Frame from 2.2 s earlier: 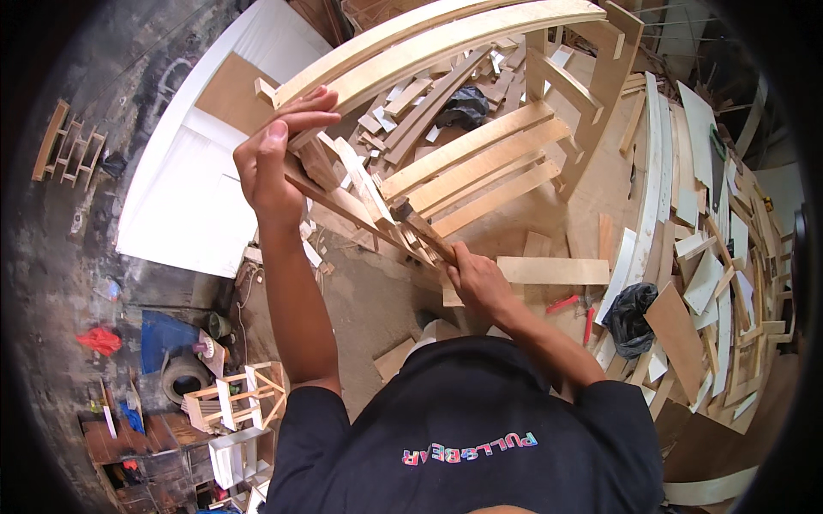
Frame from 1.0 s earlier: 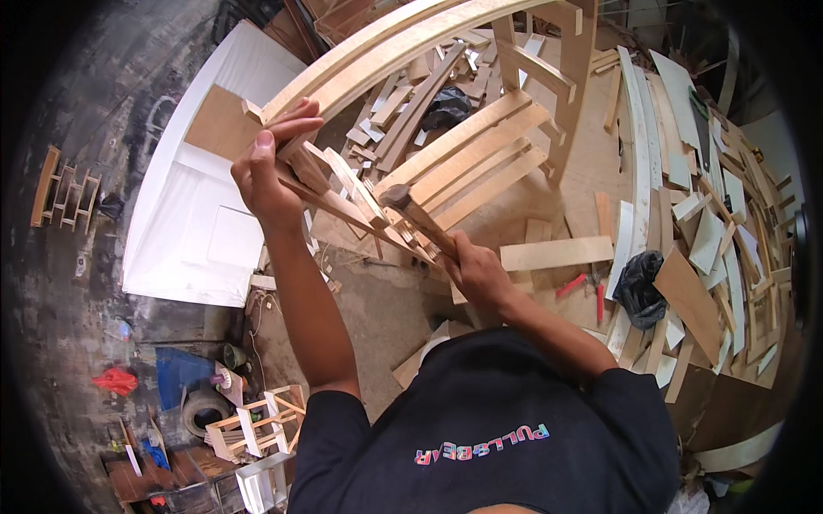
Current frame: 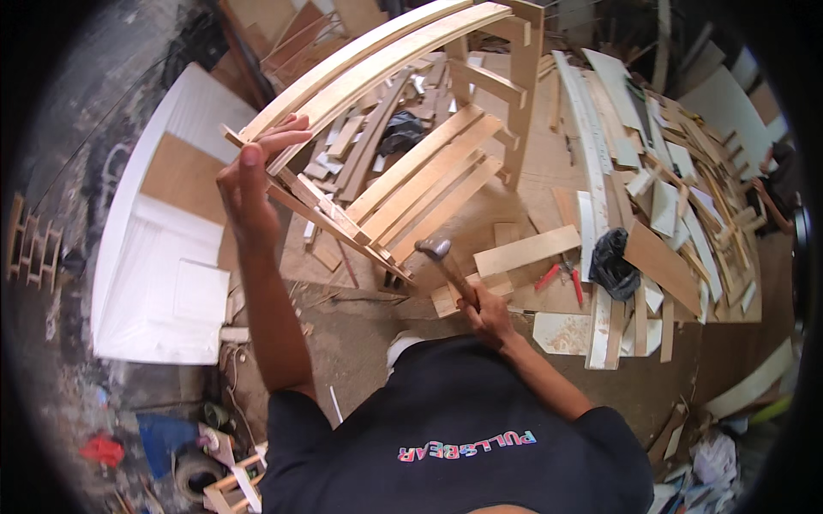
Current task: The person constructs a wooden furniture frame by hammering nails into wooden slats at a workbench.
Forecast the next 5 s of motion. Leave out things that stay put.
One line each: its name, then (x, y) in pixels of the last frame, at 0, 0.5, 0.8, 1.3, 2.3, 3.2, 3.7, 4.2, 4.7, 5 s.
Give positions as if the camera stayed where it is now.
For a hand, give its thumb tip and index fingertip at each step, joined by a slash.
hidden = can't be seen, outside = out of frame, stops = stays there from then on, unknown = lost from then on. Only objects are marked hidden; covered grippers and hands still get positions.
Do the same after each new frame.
claw hammer with wooden handle: (453, 274) (381, 306) (366, 307) (358, 285) (355, 268) (440, 278) (455, 252) (449, 257) stops
left hand: (247, 144)/(303, 133) (253, 119)/(263, 101) (272, 75)/(302, 74) (284, 92)/(318, 80) (303, 124)/(329, 112) (309, 126)/(322, 90) (317, 132)/(309, 111) (307, 129)/(319, 59) (311, 129)/(321, 86) (316, 122)/(311, 93)
right hand: (461, 302)/(466, 290) (377, 329)/(390, 316) (356, 328)/(370, 319) (348, 294)/(371, 285) (344, 280)/(358, 267) (421, 278)/(449, 258) (442, 257)/(450, 228) (438, 264)/(445, 231) (433, 268)/(439, 235) (428, 262)/(438, 227)

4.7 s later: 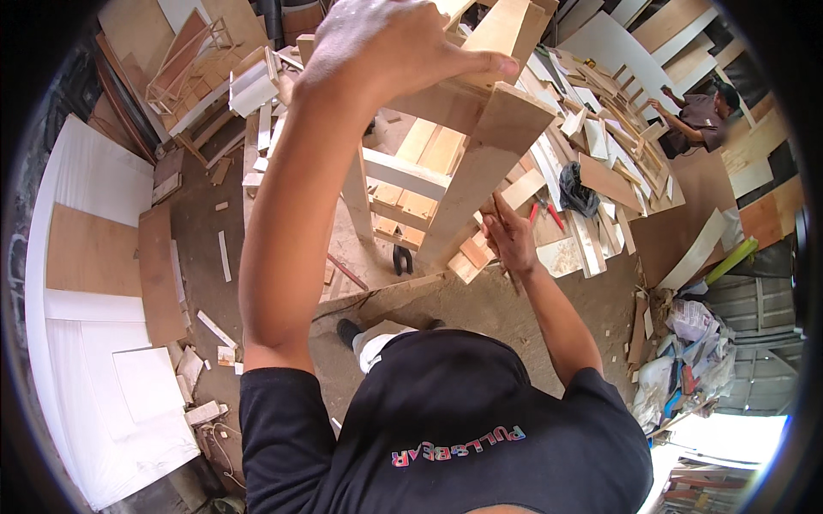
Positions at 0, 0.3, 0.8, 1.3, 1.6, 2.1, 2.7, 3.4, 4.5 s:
claw hammer with wooden handle: (495, 218) (496, 214) (465, 229) (463, 302) (441, 287) (422, 253) (423, 266) (425, 261) (399, 264)
left hand: (512, 68)/(439, 28) (505, 63)/(419, 34) (503, 58)/(444, 9) (353, 131)/(351, 117) (370, 147)/(376, 153) (375, 152)/(380, 157) (387, 156)/(391, 154) (386, 158)/(390, 156) (365, 154)/(376, 159)
right hand: (478, 230)/(478, 196) (477, 224)/(478, 188) (462, 241)/(466, 207) (454, 307)/(465, 295) (431, 299)/(450, 280) (412, 270)/(435, 240) (407, 267)/(426, 259) (411, 264)/(434, 259) (387, 251)/(388, 256)

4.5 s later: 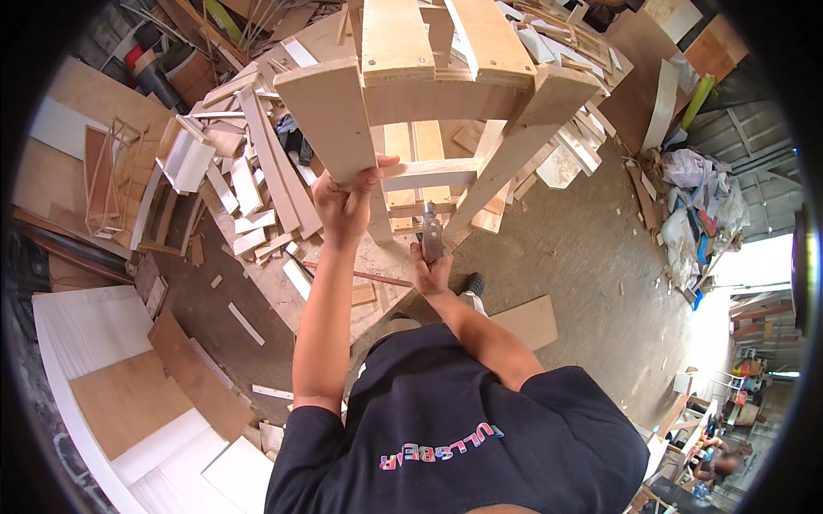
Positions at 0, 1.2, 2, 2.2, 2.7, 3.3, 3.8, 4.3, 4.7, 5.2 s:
claw hammer with wooden handle: (432, 249) (492, 205) (483, 199) (465, 205) (473, 192) (463, 202) (468, 190) (459, 201) (465, 197) (456, 201)
left hand: (372, 169)/(380, 168) (361, 169)/(371, 164) (366, 222)/(338, 222) (390, 226)/(350, 213) (509, 21)/(443, 33) outside/(435, 38) (501, 3)/(455, 41) (498, 10)/(452, 43) (494, 19)/(447, 50) (489, 21)/(435, 54)
right hand: (415, 243)/(418, 246) (497, 203)/(491, 214) (484, 210)/(472, 198) (481, 220)/(463, 209) (493, 198)/(476, 193) (485, 199)/(475, 200) (490, 195)/(481, 196) (481, 202)/(474, 199) (485, 204)/(478, 200) (477, 202)/(471, 198)

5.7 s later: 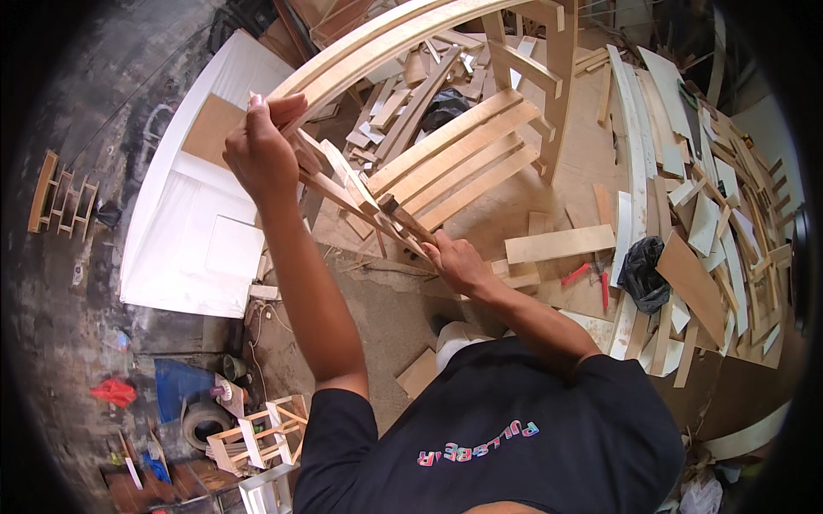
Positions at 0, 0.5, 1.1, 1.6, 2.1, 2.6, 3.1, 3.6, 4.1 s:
claw hammer with wooden handle: (415, 227) (460, 235) (441, 239) (432, 233) (431, 224) (440, 221) (442, 227) (440, 267) (420, 225)
left hand: (252, 98)/(294, 99) (297, 220)/(304, 192) (361, 215)/(372, 215) (374, 203)/(389, 195) (385, 196)/(408, 186) (386, 199)/(409, 187) (384, 202)/(401, 193) (381, 204)/(404, 190) (368, 209)/(386, 204)
right hand: (426, 244)/(437, 244) (466, 253)/(464, 258) (446, 251)/(449, 243) (438, 248)/(437, 215) (434, 242)/(437, 206) (439, 243)/(444, 209) (442, 247)/(446, 214) (444, 267)/(442, 238) (426, 242)/(429, 224)

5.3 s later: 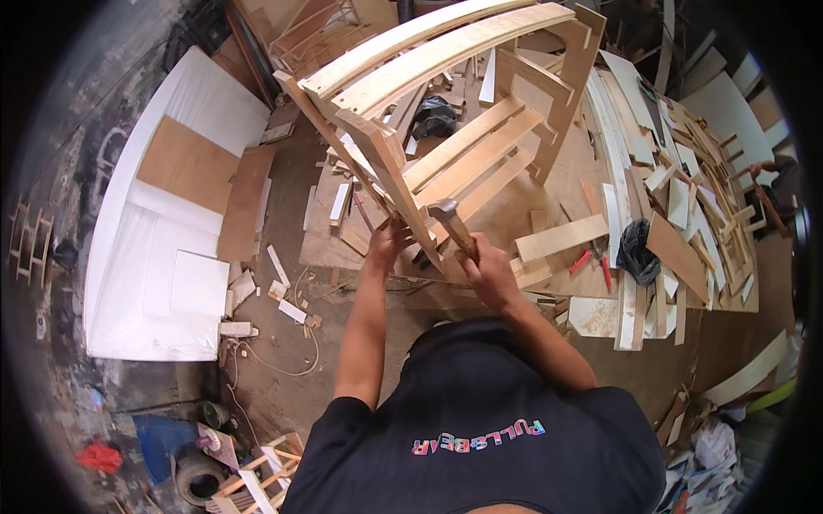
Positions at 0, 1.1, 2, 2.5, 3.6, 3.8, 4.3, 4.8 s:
claw hammer with wooden handle: (462, 238) (433, 319) (404, 279) (405, 270) (401, 286) (411, 313) (402, 264) (407, 247)
left hand: (397, 216)/(406, 211) (289, 100)/(290, 85) (403, 103)/(459, 54) (409, 121)/(480, 77) (405, 119)/(470, 77) (386, 134)/(459, 77) (389, 115)/(459, 65) (397, 116)/(464, 71)
right hand: (460, 255)/(467, 243) (417, 341)/(426, 340) (375, 290)/(389, 295) (379, 279)/(392, 285) (374, 292)/(387, 296) (394, 312)/(399, 309) (382, 283)/(409, 278) (385, 267)/(411, 261)

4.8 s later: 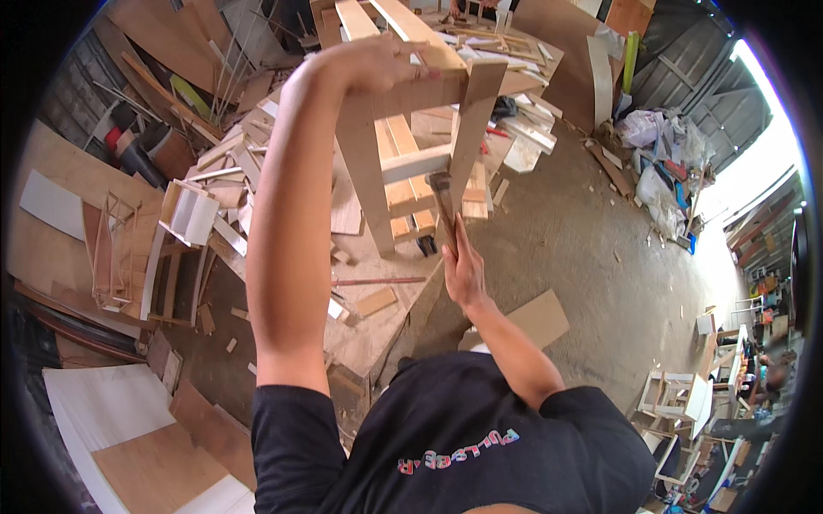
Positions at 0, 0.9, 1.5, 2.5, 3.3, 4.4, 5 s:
claw hammer with wooden handle: (447, 216) (445, 213) (495, 241) (455, 174) (427, 165) (447, 165) (467, 167)
left hand: (444, 79)/(424, 46) (439, 81)/(425, 49) (418, 38)/(398, 22) (481, 64)/(448, 54) (481, 77)/(447, 81) (476, 83)/(444, 92) (498, 193)/(443, 202)
right hand: (449, 248)/(464, 216) (448, 252)/(462, 216) (490, 260)/(488, 258) (475, 183)/(450, 162) (446, 162)/(420, 163) (466, 165)/(440, 159) (480, 171)/(464, 161)

